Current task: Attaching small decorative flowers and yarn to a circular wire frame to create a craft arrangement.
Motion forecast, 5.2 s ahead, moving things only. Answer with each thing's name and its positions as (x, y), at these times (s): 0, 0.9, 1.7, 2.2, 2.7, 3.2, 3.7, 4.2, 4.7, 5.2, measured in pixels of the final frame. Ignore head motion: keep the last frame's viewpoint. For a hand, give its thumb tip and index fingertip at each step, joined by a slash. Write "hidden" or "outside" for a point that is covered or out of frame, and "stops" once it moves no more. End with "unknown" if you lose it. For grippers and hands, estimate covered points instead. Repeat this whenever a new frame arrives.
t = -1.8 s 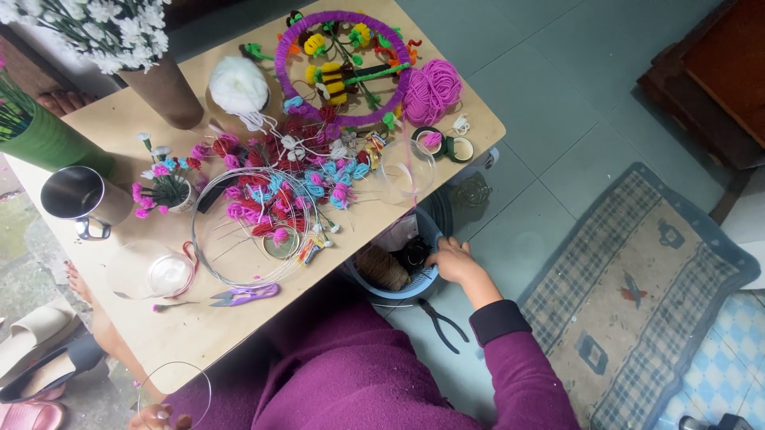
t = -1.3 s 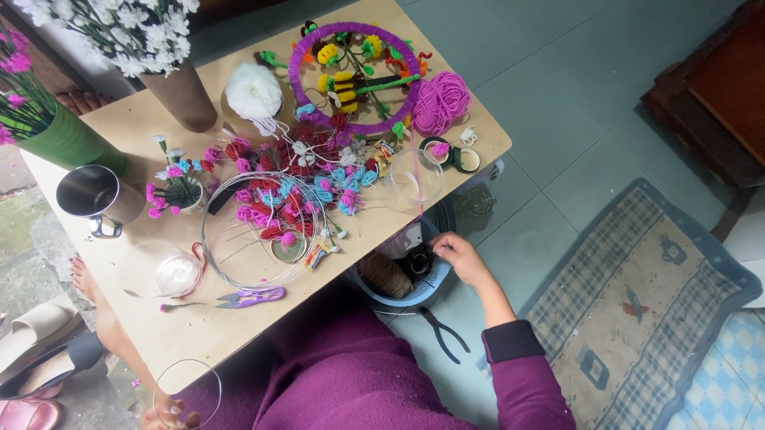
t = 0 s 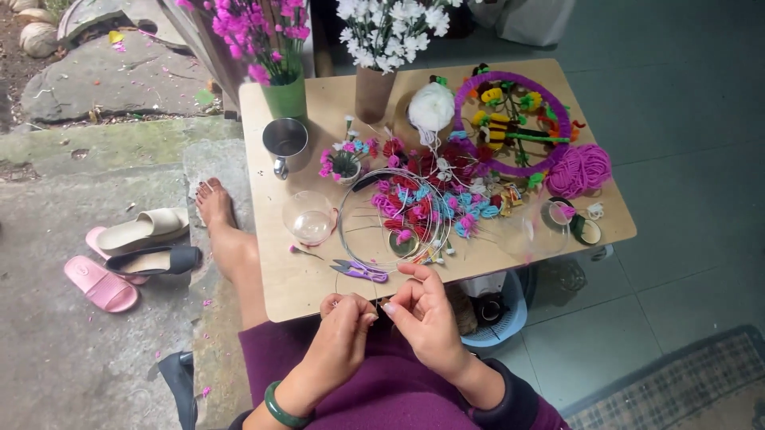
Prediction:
small thin wire ring: (373, 295) (368, 295) (390, 318) (387, 303) (381, 300) (382, 309) (383, 311) (386, 310) (381, 308) (378, 300)
strip of brown floral tape: (382, 306) (385, 319) (395, 340) (398, 306) (394, 314) (394, 323) (392, 323) (395, 318) (391, 310) (392, 310)
left hand: (368, 314)/(369, 321) (372, 318)/(375, 327) (399, 313)/(392, 312) (383, 303)/(387, 307) (390, 302)/(387, 296) (383, 304)/(385, 305) (387, 307)/(388, 315) (395, 306)/(392, 318) (386, 309)/(383, 322) (382, 315)/(380, 327)
right hand: (388, 306)/(398, 269) (388, 316)/(392, 288) (406, 297)/(405, 301) (407, 292)/(403, 294) (397, 296)/(400, 301) (395, 302)/(393, 300) (400, 303)/(394, 300) (405, 303)/(398, 303) (396, 308)/(392, 307) (397, 311)/(429, 294)

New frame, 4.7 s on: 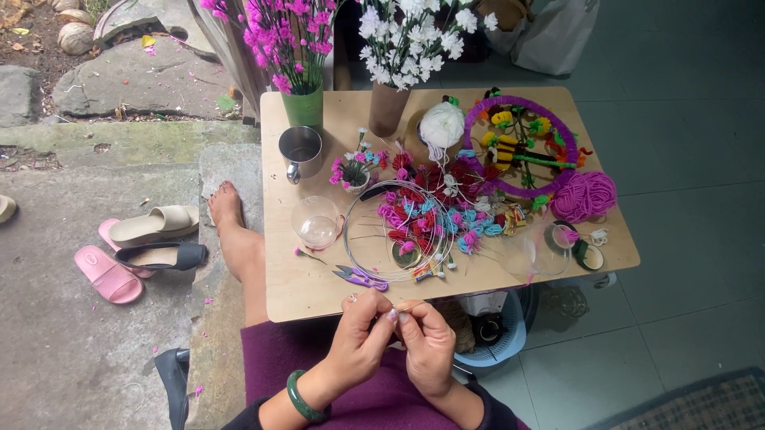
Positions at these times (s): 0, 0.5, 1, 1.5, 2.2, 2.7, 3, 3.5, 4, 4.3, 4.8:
small thin wire ring: (387, 313) (385, 304) (386, 305) (384, 314) (368, 299) (335, 283) (360, 289) (360, 307) (373, 317) stops
strip of brown floral tape: (397, 315) (398, 314) (397, 314) (395, 317) (386, 302) (391, 334) (384, 313) (373, 375) (390, 362) (389, 366) (388, 373)
left hand: (392, 313)/(388, 326) (388, 319)/(385, 330) (382, 320)/(375, 329) (370, 322)/(388, 328) (370, 300)/(369, 316) (336, 288)/(341, 292) (363, 319)/(364, 311) (359, 319)/(360, 320) (378, 317)/(377, 321) (383, 320)/(380, 323) (370, 325)/(388, 320)
right hand: (402, 314)/(398, 313) (402, 317)/(435, 301) (396, 336)/(392, 285) (402, 303)/(391, 266) (397, 306)/(412, 264) (437, 414)/(411, 404) (388, 325)/(376, 287) (377, 314)/(386, 317) (388, 316)/(387, 308) (391, 308)/(389, 308) (385, 327)/(389, 330)

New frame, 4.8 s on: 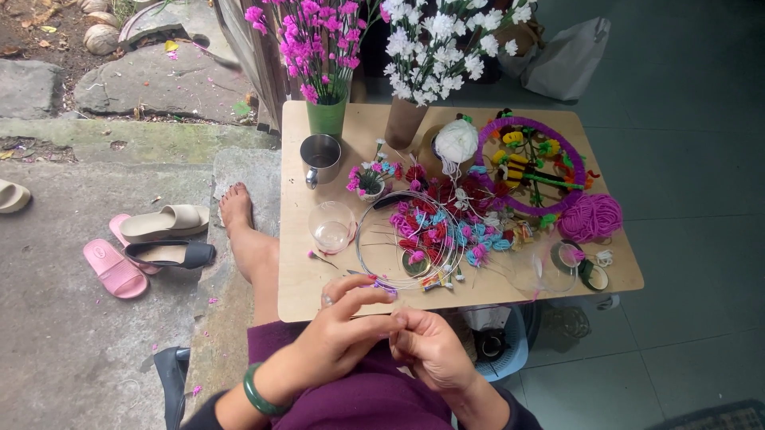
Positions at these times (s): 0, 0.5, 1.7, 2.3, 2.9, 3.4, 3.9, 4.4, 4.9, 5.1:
small thin wire ring: (382, 320) (392, 359) (404, 308) (399, 318) (404, 322) (410, 349) (386, 322) (387, 315) stops
strip of brown floral tape: (395, 376) (394, 383) (412, 310) (404, 324) (416, 321) (425, 320) (391, 317) (398, 309) (387, 321) (388, 318)
left hand: (381, 327)/(399, 323) (395, 365)/(394, 371) (398, 299)/(408, 300) (403, 311)/(406, 305) (407, 330)/(410, 328) (404, 352)/(403, 346) (385, 296)/(380, 308) (392, 302)/(387, 313) (386, 294)/(380, 306) (384, 293)/(386, 298)
right hand: (393, 331)/(396, 335) (391, 388)/(393, 381) (428, 309)/(440, 301) (410, 326)/(415, 320) (412, 306)/(417, 322) (438, 277)/(435, 282) (411, 322)/(431, 304) (398, 302)/(405, 286) (403, 331)/(403, 322) (388, 305)/(397, 287)

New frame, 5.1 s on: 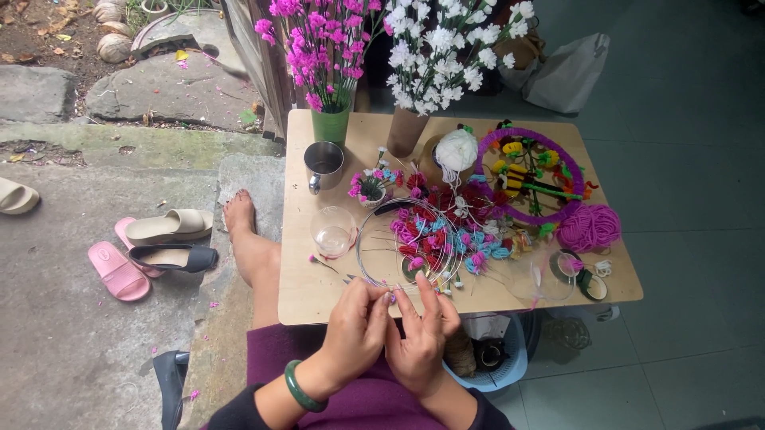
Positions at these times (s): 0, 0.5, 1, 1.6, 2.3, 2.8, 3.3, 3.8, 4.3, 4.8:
small thin wire ring: (385, 315) (373, 311) (393, 335) (396, 347) (379, 314) (379, 320) (379, 325) (382, 329) (381, 338) (389, 338)
strip of brown floral tape: (388, 322) (391, 313) (410, 324) (399, 343) (395, 320) (392, 305) (389, 304) (391, 332) (386, 342) (408, 332)
left hand: (384, 298)/(385, 302) (371, 301)/(374, 299) (378, 334)/(390, 337) (394, 355)/(399, 346) (372, 290)/(373, 300) (375, 292)/(375, 301) (378, 296)/(382, 307) (381, 321)/(385, 320) (377, 333)/(382, 336) (377, 328)/(387, 327)
right hand: (387, 310)/(397, 292) (407, 315)/(403, 306) (422, 295)/(421, 303) (393, 327)/(397, 338) (376, 309)/(384, 288) (390, 301)/(394, 297) (392, 315)/(396, 318) (402, 307)/(402, 305) (388, 335)/(387, 333) (416, 311)/(412, 295)

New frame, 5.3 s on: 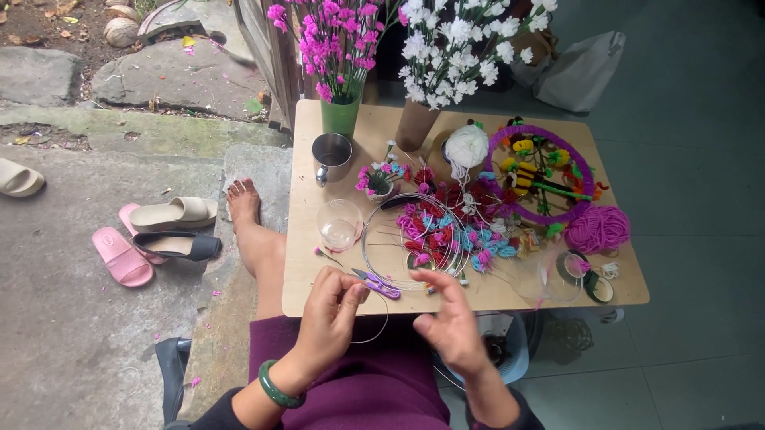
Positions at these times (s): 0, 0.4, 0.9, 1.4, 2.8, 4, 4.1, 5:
small thin wire ring: (362, 317) (349, 327) (355, 343) (353, 338) (345, 224) stops
strip of brown floral tape: (383, 320) (358, 313) (372, 371) (379, 361) (380, 298) stops
left hand: (358, 286)/(362, 294) (354, 290)/(361, 305) (368, 316)/(376, 316) (369, 323)/(378, 320) (325, 210)/(328, 204) (323, 215)/(326, 204) (324, 215)/(325, 202) (317, 207)/(329, 209)
right hand: (424, 315)/(420, 275) (389, 283)/(355, 289) (382, 322)/(371, 326) (380, 322)/(369, 316) (370, 222)/(372, 222) (372, 221)/(372, 222) (372, 221)/(372, 219) (375, 222)/(369, 212)

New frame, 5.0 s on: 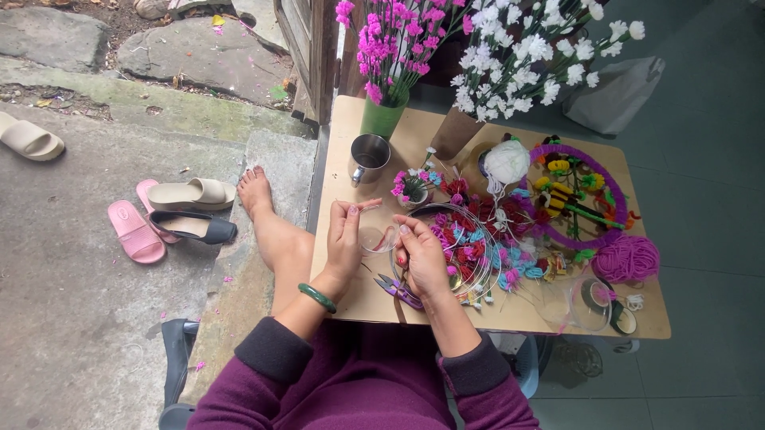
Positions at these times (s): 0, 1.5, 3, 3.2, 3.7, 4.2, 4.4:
small thin wire ring: (375, 229) (379, 234) (378, 243) (377, 243) (382, 243) (404, 283) (410, 303)
strip of brown floral tape: (399, 307) (402, 309) (407, 311) (406, 311) (411, 311) (437, 334) (447, 341)
left hand: (351, 207)/(361, 210) (385, 259)/(378, 241) (383, 273)/(370, 208) (382, 274)/(366, 207) (384, 273)/(370, 205) (401, 323)/(389, 260) (411, 308)/(411, 274)
right hand: (403, 227)/(398, 216) (407, 232)/(402, 229) (399, 243)/(404, 249) (398, 243)/(403, 249) (407, 237)/(408, 248) (429, 288)/(430, 288) (430, 309)/(433, 315)

